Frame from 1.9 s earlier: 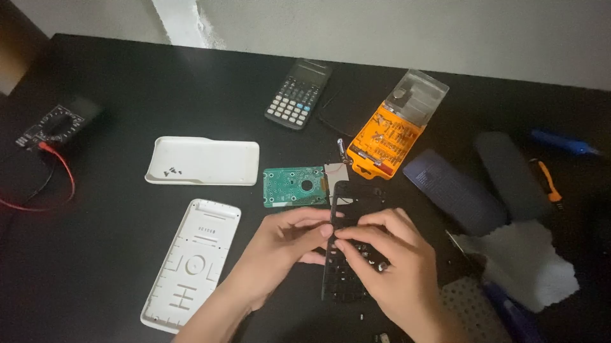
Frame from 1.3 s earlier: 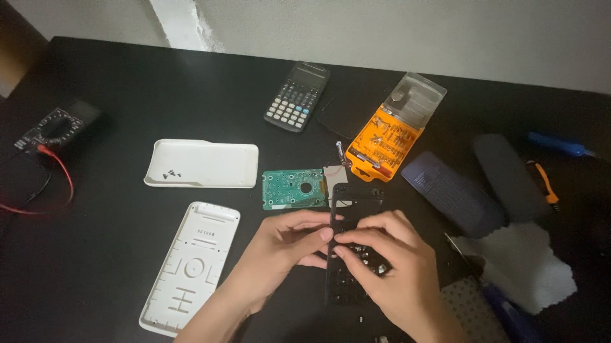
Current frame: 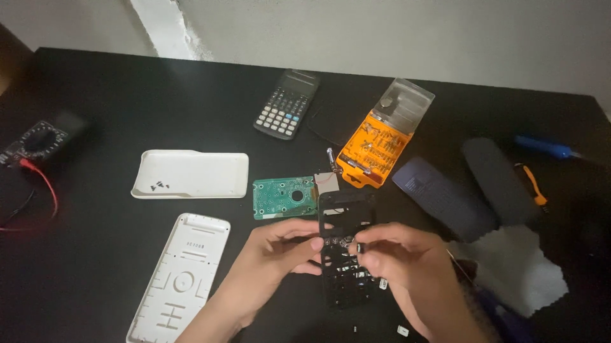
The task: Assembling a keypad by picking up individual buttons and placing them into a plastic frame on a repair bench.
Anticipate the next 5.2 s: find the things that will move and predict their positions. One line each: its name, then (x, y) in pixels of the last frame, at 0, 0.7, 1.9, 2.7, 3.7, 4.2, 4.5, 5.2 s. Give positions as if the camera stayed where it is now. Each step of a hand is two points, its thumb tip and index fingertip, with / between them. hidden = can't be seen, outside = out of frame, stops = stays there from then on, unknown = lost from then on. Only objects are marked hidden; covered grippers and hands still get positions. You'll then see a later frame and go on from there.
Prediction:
small black calculator button: (360, 248) (346, 244) hidden hidden hidden hidden hidden hidden
left hand: (321, 240)/(329, 227) (324, 241)/(333, 227) (325, 247)/(334, 233) (326, 247)/(336, 232) (329, 254)/(334, 222) (330, 253)/(334, 225) (332, 251)/(331, 226) (329, 258)/(328, 237)
right hand: (365, 259)/(358, 241) (347, 254)/(349, 244) (331, 257)/(357, 248) (334, 259)/(388, 185) (352, 245)/(378, 198) (359, 232)/(363, 211) (362, 231)/(368, 213) (360, 234)/(375, 213)

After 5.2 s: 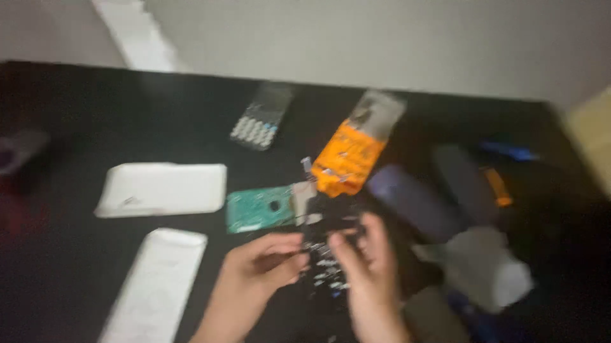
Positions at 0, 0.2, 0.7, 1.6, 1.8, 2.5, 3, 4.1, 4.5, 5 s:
left hand: (305, 262)/(304, 242) (310, 251)/(313, 234) (307, 252)/(312, 241) (308, 254)/(308, 240) (307, 254)/(307, 241) (304, 259)/(308, 246) (306, 262)/(311, 249) (306, 268)/(302, 257) (301, 259)/(304, 246) (301, 256)/(303, 241)
right hand: (335, 238)/(351, 217) (339, 233)/(343, 216) (330, 237)/(336, 219) (316, 254)/(334, 218) (315, 256)/(335, 219) (314, 259)/(332, 221) (314, 261)/(331, 222) (312, 266)/(337, 234) (314, 264)/(327, 225) (349, 233)/(361, 218)

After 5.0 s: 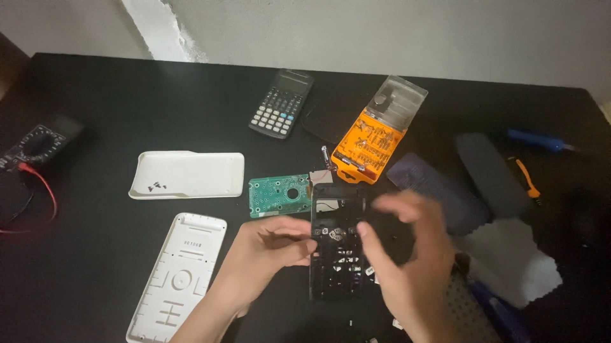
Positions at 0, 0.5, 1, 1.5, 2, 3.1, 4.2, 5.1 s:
small black calculator button: hidden (318, 244) (321, 246) (322, 246) (323, 248) (335, 241) (323, 243) (327, 242)
right hand: (366, 223)/(378, 208) (320, 245)/(322, 240) (324, 247)/(328, 243) (326, 245)/(328, 245) (326, 247)/(330, 249) (342, 251)/(337, 240) (324, 243)/(329, 236) (329, 244)/(335, 241)

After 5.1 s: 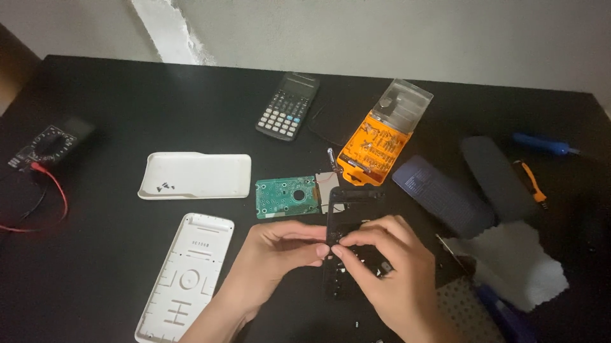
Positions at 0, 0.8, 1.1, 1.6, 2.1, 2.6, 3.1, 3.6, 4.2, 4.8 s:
black calculator keypad frame: (351, 244) (357, 243) (357, 243) (360, 247) (363, 247) (365, 249) (360, 242) (349, 233) (346, 240) (347, 242)
left hand: (326, 251)/(329, 233) (328, 251)/(333, 234) (328, 251)/(330, 233) (329, 251)/(331, 235) (331, 251)/(335, 236) (332, 255)/(337, 239) (327, 244)/(332, 229) stops
right hand: (338, 246)/(343, 242) (340, 249)/(381, 227) (338, 248)/(403, 180) (331, 253)/(351, 216) (335, 254)/(351, 222) (338, 255)/(342, 238) (336, 255)/(343, 223) (339, 242)/(342, 227) (332, 240)/(335, 235) (337, 242)/(335, 237)

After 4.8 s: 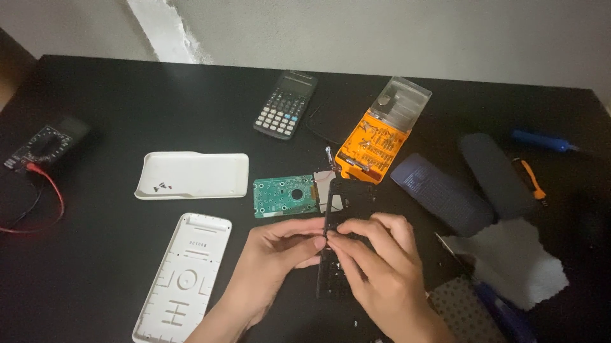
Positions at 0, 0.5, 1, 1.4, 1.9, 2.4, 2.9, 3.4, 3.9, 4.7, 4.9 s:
black calculator keypad frame: (345, 240) (348, 241) (356, 239) (355, 240) (354, 240) (356, 243) (356, 244) (355, 241) (356, 241) (345, 230) (342, 230)
left hand: (323, 239)/(327, 222) (324, 242)/(328, 225) (323, 245)/(327, 226) (325, 245)/(329, 228) (328, 246)/(329, 229) (327, 246)/(328, 235) (329, 248)/(329, 237) (328, 244)/(326, 234) (323, 246)/(324, 235) (320, 234)/(321, 220) (322, 234)/(323, 221)
right hand: (334, 240)/(332, 235) (332, 243)/(347, 228) (335, 246)/(364, 216) (335, 243)/(342, 230) (336, 245)/(343, 232) (336, 248)/(348, 234) (335, 250)/(349, 236) (335, 247)/(346, 233) (334, 250)/(348, 232) (361, 227)/(404, 182) (336, 237)/(339, 227)

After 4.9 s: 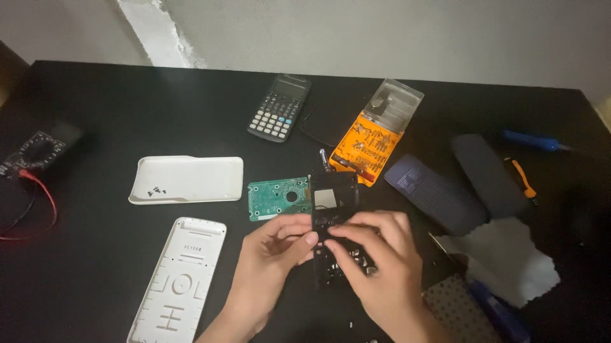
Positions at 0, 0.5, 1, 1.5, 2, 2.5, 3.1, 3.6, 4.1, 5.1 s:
black calculator keypad frame: (336, 231) (328, 235) (329, 235) (334, 237) (300, 207) (286, 196) (213, 172) (194, 172) (260, 187) (324, 224)
small black calculator button: hidden (326, 234) (323, 233) (321, 233) (384, 214) (383, 212) (385, 219) (377, 226) (374, 217) (370, 222)
left hand: (315, 235)/(317, 222) (313, 233)/(315, 219) (313, 231)/(314, 219) (316, 235)/(317, 222) (272, 208)/(270, 190) (256, 200)/(255, 184) (185, 184)/(179, 168) (166, 182)/(162, 169) (230, 195)/(226, 181) (297, 223)/(298, 212)
right hand: (329, 238)/(332, 227) (331, 235)/(328, 230) (328, 236)/(326, 228) (325, 236)/(325, 231) (386, 221)/(386, 216) (389, 216)/(383, 212) (392, 228)/(389, 221) (380, 236)/(377, 233) (376, 227)/(381, 224) (380, 218)/(380, 214)

